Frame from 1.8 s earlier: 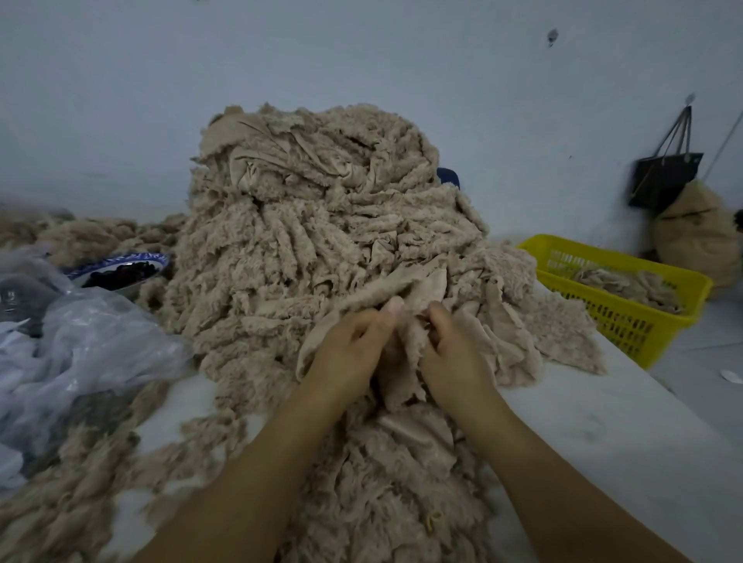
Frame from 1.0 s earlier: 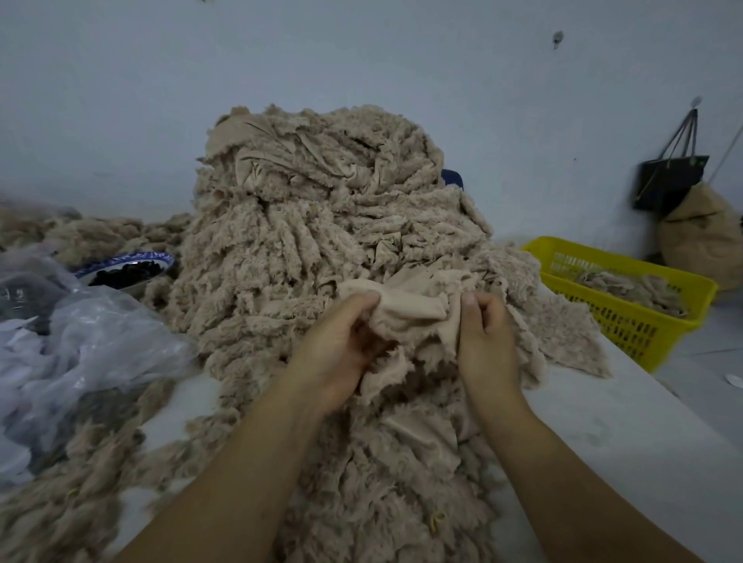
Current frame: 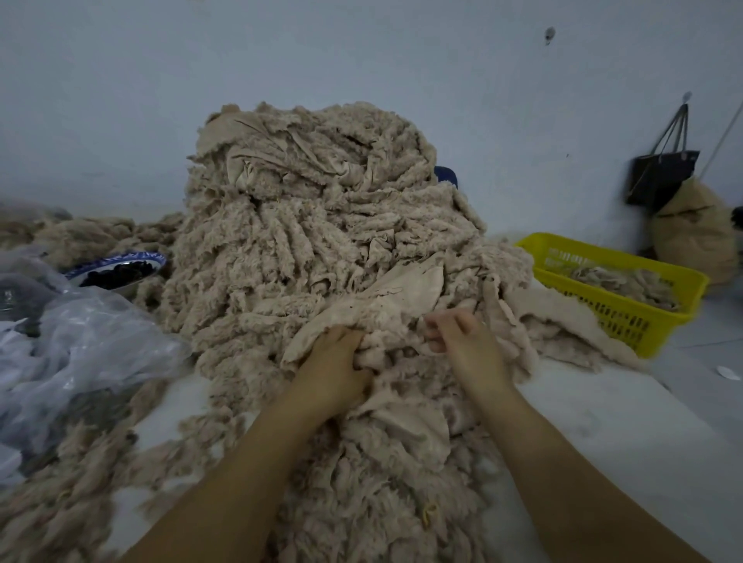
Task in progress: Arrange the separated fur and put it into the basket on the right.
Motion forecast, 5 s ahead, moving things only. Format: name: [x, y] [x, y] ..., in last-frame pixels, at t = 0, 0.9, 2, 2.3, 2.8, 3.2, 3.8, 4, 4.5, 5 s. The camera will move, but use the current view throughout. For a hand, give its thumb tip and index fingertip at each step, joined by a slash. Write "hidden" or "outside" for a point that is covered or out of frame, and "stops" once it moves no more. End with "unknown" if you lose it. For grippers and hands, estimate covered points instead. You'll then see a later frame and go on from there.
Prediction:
beige fur fabric sheet: [389, 342] [400, 347] [374, 327] [381, 334] [375, 329] [369, 334] [368, 329] [387, 327] [387, 332] [380, 335]
left hand: [370, 365]/[365, 333] [365, 288]/[370, 268] [349, 323]/[375, 296] [359, 344]/[368, 325] [331, 321]/[338, 317] [340, 296]/[347, 311] [287, 310]/[293, 324] [332, 291]/[342, 263] [331, 329]/[328, 339] [350, 313]/[350, 324]
right hand: [436, 311]/[423, 320] [430, 296]/[420, 313] [371, 325]/[381, 349] [397, 307]/[385, 330] [421, 295]/[413, 331] [398, 320]/[407, 348] [428, 307]/[421, 308] [432, 314]/[421, 321] [443, 307]/[431, 321] [420, 315]/[412, 306]

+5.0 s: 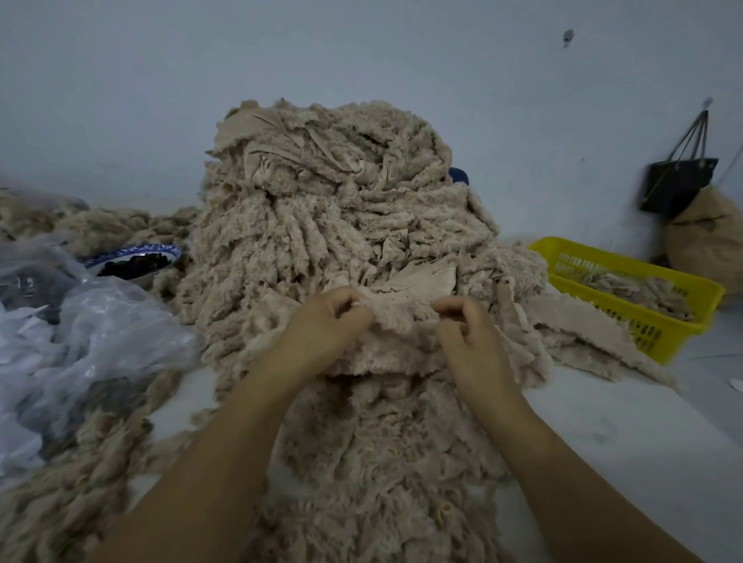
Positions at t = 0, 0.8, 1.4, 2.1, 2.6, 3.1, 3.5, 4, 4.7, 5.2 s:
beige fur fabric sheet: [395, 334] [393, 328] [423, 328] [422, 327] [372, 336] [421, 359] [369, 325] [378, 319] [380, 317] [461, 347]
left hand: [365, 311]/[365, 322] [325, 313]/[311, 338] [413, 304]/[424, 336] [446, 330]/[426, 362] [299, 260]/[324, 255] [440, 338]/[428, 337] [347, 262]/[358, 275] [379, 284]/[400, 291] [385, 278]/[392, 290] [406, 309]/[416, 310]
right hand: [436, 315]/[428, 306] [462, 289]/[440, 309] [443, 294]/[429, 302] [449, 292]/[434, 297] [405, 335]/[419, 360] [425, 310]/[411, 312] [494, 289]/[480, 307] [398, 324]/[397, 333] [411, 316]/[387, 326] [528, 270]/[496, 280]

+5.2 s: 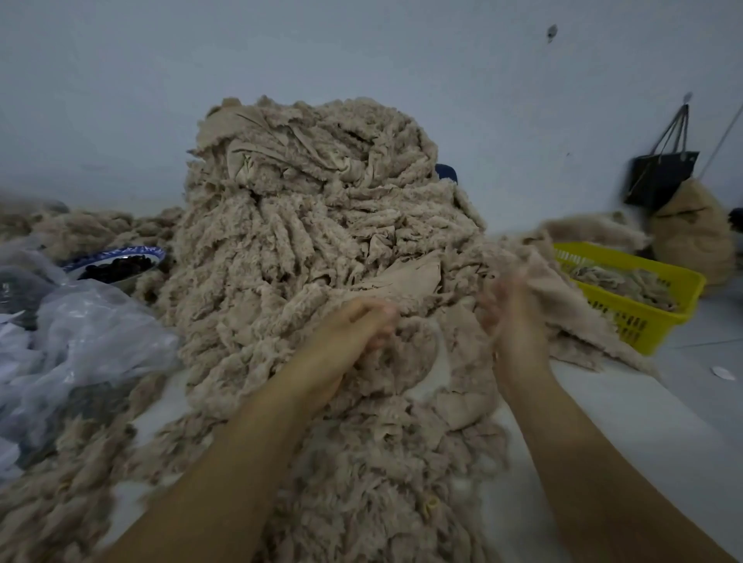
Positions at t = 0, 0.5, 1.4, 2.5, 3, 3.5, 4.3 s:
beige fur fabric sheet: [447, 342] [440, 390] [427, 361] [376, 319] [384, 340] [364, 323] [363, 321]
left hand: [391, 306]/[401, 307] [413, 379]/[412, 366] [411, 339]/[404, 356] [354, 283]/[367, 297] [391, 302]/[415, 335] [338, 289]/[364, 301] [342, 298]/[369, 299]
right hand: [511, 264]/[481, 275] [431, 331]/[447, 356] [469, 315]/[454, 333] [381, 321]/[367, 349] [385, 317]/[388, 325] [399, 299]/[417, 337] [380, 329]/[389, 356]

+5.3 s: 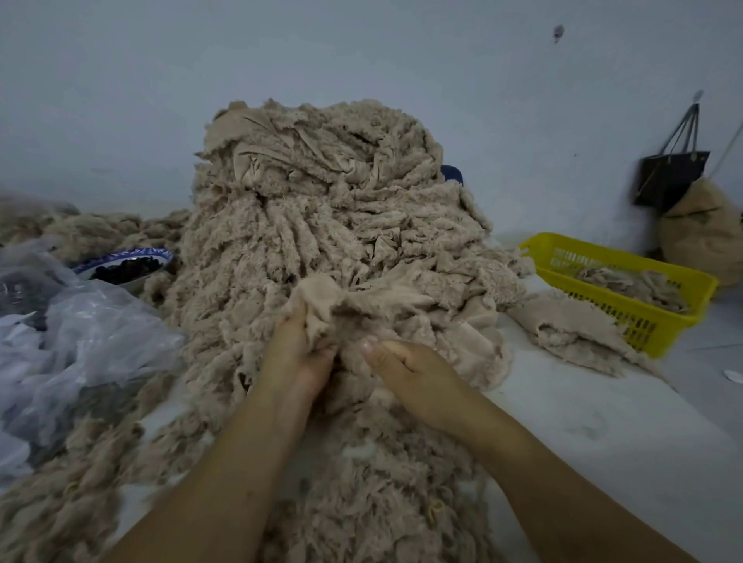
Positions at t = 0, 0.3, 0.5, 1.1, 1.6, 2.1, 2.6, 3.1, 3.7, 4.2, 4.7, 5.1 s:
beige fur fabric sheet: [354, 316] [378, 315] [396, 350] [384, 360] [415, 359] [397, 346] [390, 345] [360, 341] [390, 342] [401, 366] [363, 318] [352, 323]
left hand: [312, 295]/[323, 287] [373, 310]/[377, 302] [399, 343]/[404, 336] [387, 321]/[389, 333] [422, 337]/[409, 358] [378, 289]/[390, 309] [367, 307]/[381, 334] [275, 278]/[308, 279] [393, 308]/[397, 325] [419, 340]/[396, 368] [346, 270]/[365, 273] [292, 254]/[310, 248]
right hand: [359, 342]/[393, 382] [417, 305]/[372, 341] [414, 301]/[385, 318] [351, 361]/[385, 395] [438, 316]/[417, 330] [435, 306]/[406, 328] [415, 310]/[421, 345] [466, 313]/[456, 336] [399, 306]/[381, 317] [417, 311]/[417, 330] [398, 312]/[375, 308] [388, 318]/[373, 309]

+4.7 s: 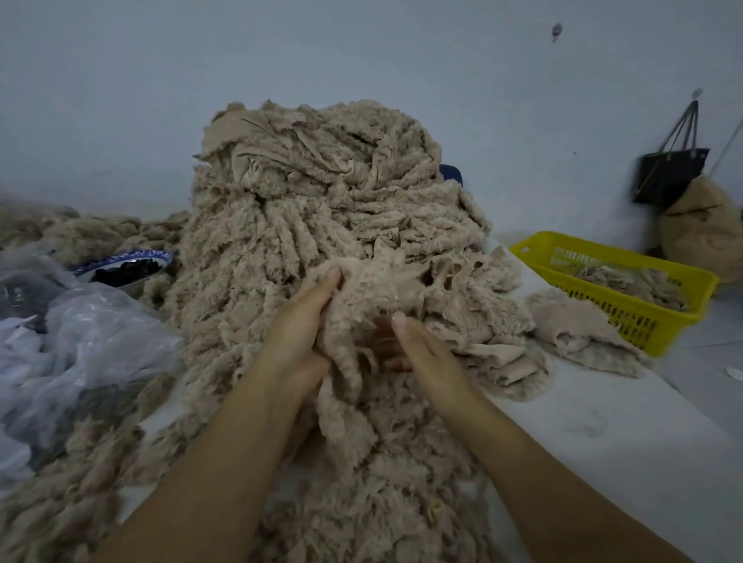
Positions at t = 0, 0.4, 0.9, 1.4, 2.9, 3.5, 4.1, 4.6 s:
beige fur fabric sheet: [362, 319] [351, 324] [419, 332] [376, 318] [393, 333] [402, 318] [358, 310] [369, 302]
left hand: [345, 271]/[364, 274] [291, 255]/[309, 249] [416, 301]/[417, 296] [360, 314]/[380, 315] [401, 338]/[416, 364] [392, 324]/[394, 341] [288, 286]/[317, 272] [400, 314]/[383, 329]
right hand: [397, 313]/[375, 309] [387, 320]/[372, 310] [432, 295]/[412, 292] [434, 291]/[410, 298] [407, 345]/[403, 362] [355, 383]/[358, 387] [408, 346]/[419, 348] [389, 337]/[378, 324]

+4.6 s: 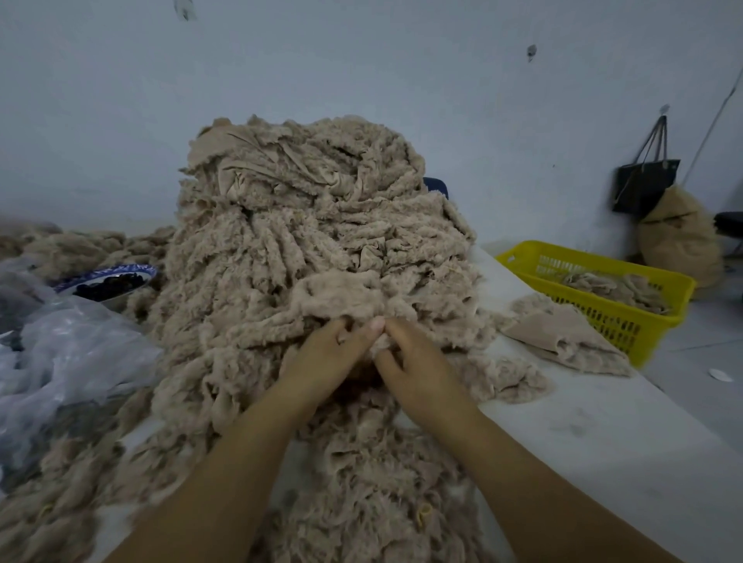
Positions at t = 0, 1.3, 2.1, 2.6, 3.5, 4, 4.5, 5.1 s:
beige fur fabric sheet: [354, 308] [383, 352] [384, 345] [389, 332] [381, 360] [369, 334] [376, 326] [380, 338]
left hand: [385, 317]/[369, 334] [334, 356]/[328, 327] [371, 330]/[392, 336] [341, 313]/[367, 345] [390, 328]/[382, 333] [335, 302]/[349, 315] [366, 299]/[368, 318] [359, 313]/[366, 297]
right hand: [375, 341]/[364, 328] [422, 349]/[442, 357] [363, 344]/[374, 324] [434, 314]/[430, 332] [395, 335]/[389, 349] [444, 297]/[431, 302] [376, 321]/[367, 340] [447, 295]/[436, 304]

